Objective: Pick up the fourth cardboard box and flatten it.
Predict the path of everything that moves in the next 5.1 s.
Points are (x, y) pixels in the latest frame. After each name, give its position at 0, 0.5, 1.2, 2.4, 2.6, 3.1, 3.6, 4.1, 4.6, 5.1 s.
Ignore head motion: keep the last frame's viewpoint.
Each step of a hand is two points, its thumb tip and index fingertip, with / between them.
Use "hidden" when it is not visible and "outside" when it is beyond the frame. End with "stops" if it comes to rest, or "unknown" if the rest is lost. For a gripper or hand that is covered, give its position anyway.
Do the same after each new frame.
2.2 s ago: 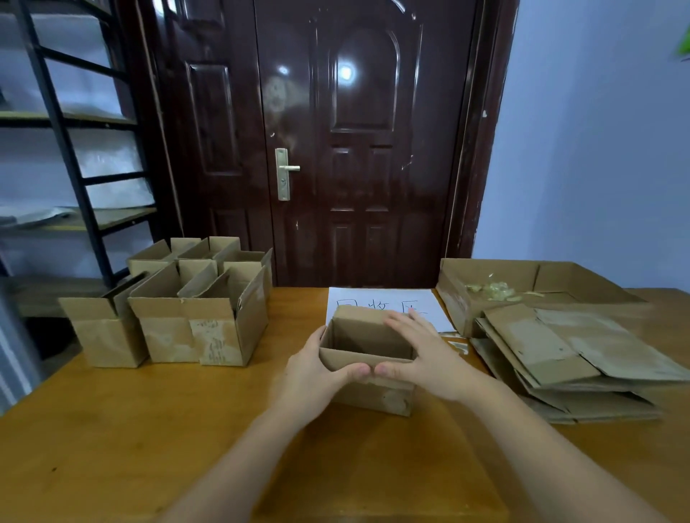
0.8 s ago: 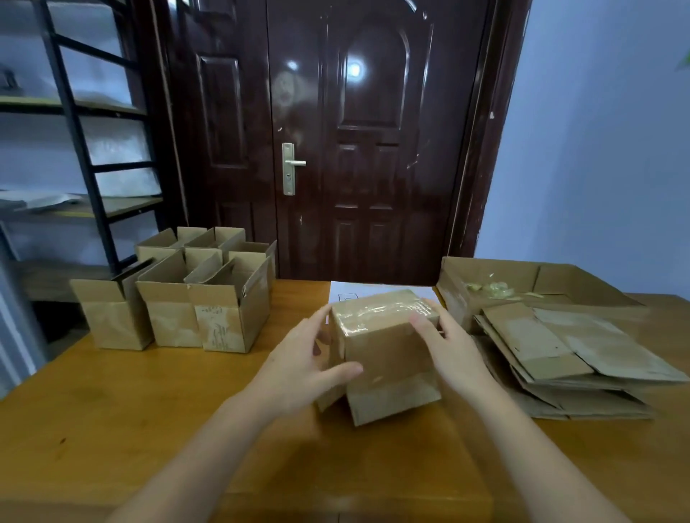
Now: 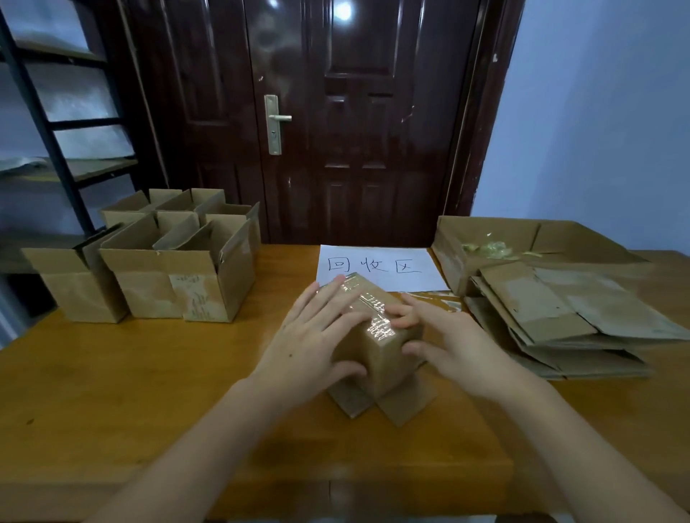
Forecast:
small brown cardboard box: (370, 343) (369, 334) (369, 333) (361, 323) (365, 321) (359, 319) stops
strip of clear packing tape: (370, 310) (368, 298) (369, 295) (358, 288) (359, 288) (355, 283) stops
left hand: (369, 371)/(370, 313) (382, 348)/(375, 305) (399, 350)/(382, 307) (395, 346)/(369, 294) (388, 348)/(367, 289) (381, 350)/(361, 287) stops
right hand: (402, 351)/(391, 323) (396, 350)/(392, 314) (398, 352)/(388, 310) (391, 333)/(377, 309) (378, 344)/(372, 301) (375, 310)/(371, 302) (362, 319)/(369, 306) (368, 321)/(367, 305) (373, 329)/(363, 309) (369, 321)/(367, 315)

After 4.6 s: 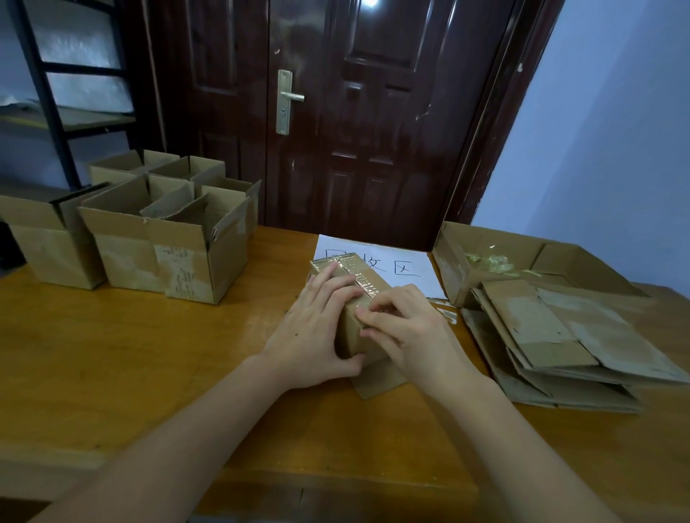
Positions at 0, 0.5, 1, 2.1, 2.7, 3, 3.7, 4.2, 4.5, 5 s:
strip of clear packing tape: (357, 279) (357, 280) (359, 280) (361, 282) (361, 280) (363, 282) (360, 281) (364, 285) (365, 284) (373, 285)
left hand: (368, 355)/(359, 286) (368, 356)/(358, 287) (366, 356)/(359, 287) (368, 354)/(360, 286) (369, 354)/(360, 287) (369, 353)/(361, 285) (364, 353)/(358, 271) (364, 349)/(348, 263) (382, 343)/(343, 267) (372, 350)/(353, 267)
right hand: (368, 332)/(361, 310) (366, 324)/(364, 317) (372, 309)/(375, 310) (374, 314)/(373, 312) (373, 325)/(362, 310) (378, 312)/(369, 308) (373, 327)/(354, 297) (382, 314)/(375, 308) (383, 320)/(383, 309) (383, 326)/(378, 307)

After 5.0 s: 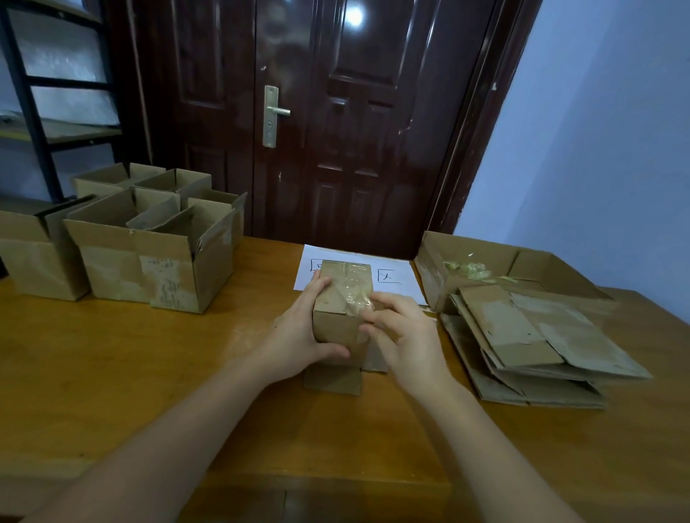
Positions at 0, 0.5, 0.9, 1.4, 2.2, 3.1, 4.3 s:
strip of clear packing tape: (354, 291) (349, 292) (350, 288) (351, 285) (354, 286) (355, 285) (371, 287)
left hand: (354, 354)/(335, 274) (340, 354)/(337, 272) (377, 357)/(317, 284) (374, 348)/(323, 292) (370, 351)/(327, 293) (360, 356)/(328, 295) (351, 351)/(324, 296)
right hand: (363, 331)/(359, 312) (352, 353)/(355, 308) (351, 324)/(356, 316) (352, 336)/(351, 334) (349, 330)/(348, 332) (343, 299)/(345, 303) (365, 298)/(364, 302)

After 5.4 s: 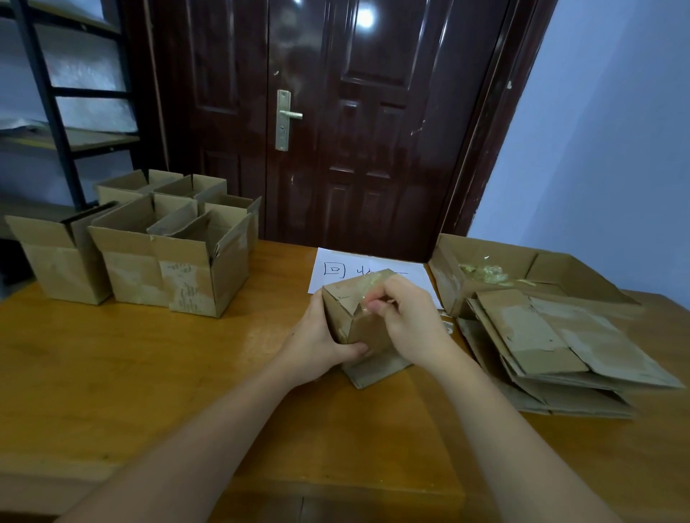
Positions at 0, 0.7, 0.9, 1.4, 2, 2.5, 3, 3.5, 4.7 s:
small brown cardboard box: (370, 325) (380, 334) (383, 337) (381, 340) (382, 339) (374, 334) stops
strip of clear packing tape: (367, 300) (351, 301) (352, 302) (361, 279) (363, 295) (387, 283) (391, 290) (400, 286) (407, 290)
left hand: (372, 346)/(343, 289) (380, 356)/(355, 293) (377, 354)/(359, 295) (376, 356)/(356, 301) (376, 354)/(358, 294) (362, 350)/(346, 287) stops
right hand: (373, 301)/(365, 303) (367, 310)/(350, 313) (352, 312)/(350, 299) (353, 277)/(361, 279) (354, 302)/(359, 302) (380, 290)/(382, 273) (379, 288)/(389, 291) (383, 291)/(392, 284) (406, 299)/(412, 292)

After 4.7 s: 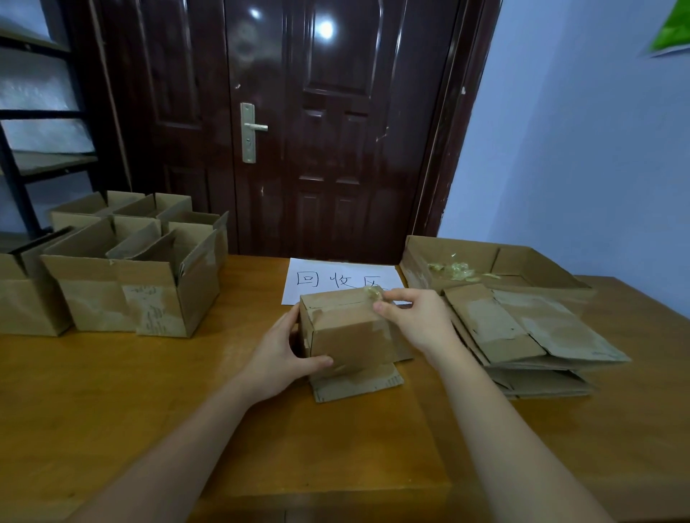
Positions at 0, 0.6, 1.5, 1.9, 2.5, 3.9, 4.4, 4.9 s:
strip of clear packing tape: (375, 293) (379, 285) (377, 290) (361, 308) (373, 315) (387, 314) (375, 325) (421, 298)
left hand: (335, 360)/(317, 299) (333, 356)/(313, 297) (320, 339)/(309, 301) (352, 353)/(320, 297) (369, 357)/(326, 295) (358, 361)/(327, 290) (359, 360)/(329, 287) (359, 360)/(359, 308)
right hand: (375, 302)/(381, 294) (395, 287)/(388, 292) (387, 293)/(385, 296) (373, 305)/(364, 309) (380, 325)/(384, 327) (391, 311)/(381, 304) (376, 330)/(372, 324) (417, 315)/(428, 305)

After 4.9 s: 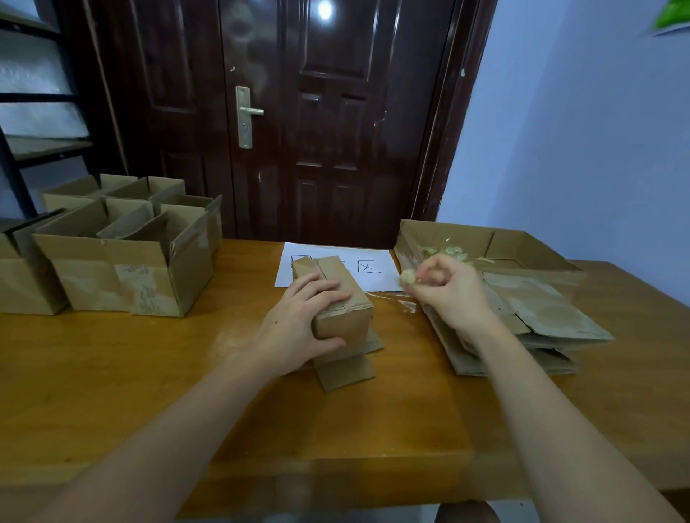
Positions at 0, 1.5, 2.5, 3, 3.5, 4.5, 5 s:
small brown cardboard box: (334, 316) (334, 310) (327, 326) (326, 330) (327, 329) (325, 316) (319, 313)
strip of clear packing tape: (409, 277) (432, 241) hidden hidden hidden hidden hidden
left hand: (347, 338)/(348, 287) (350, 337)/(349, 289) (325, 304)/(326, 279) (330, 319)/(321, 282) (322, 303)/(332, 287) (327, 322)/(332, 282) (300, 316)/(284, 291)
right hand: (405, 293)/(416, 284) (433, 241)/(433, 243) (351, 312)/(346, 267) (348, 317)/(337, 285) (354, 311)/(336, 284) (311, 342)/(324, 267) (305, 337)/(311, 282)

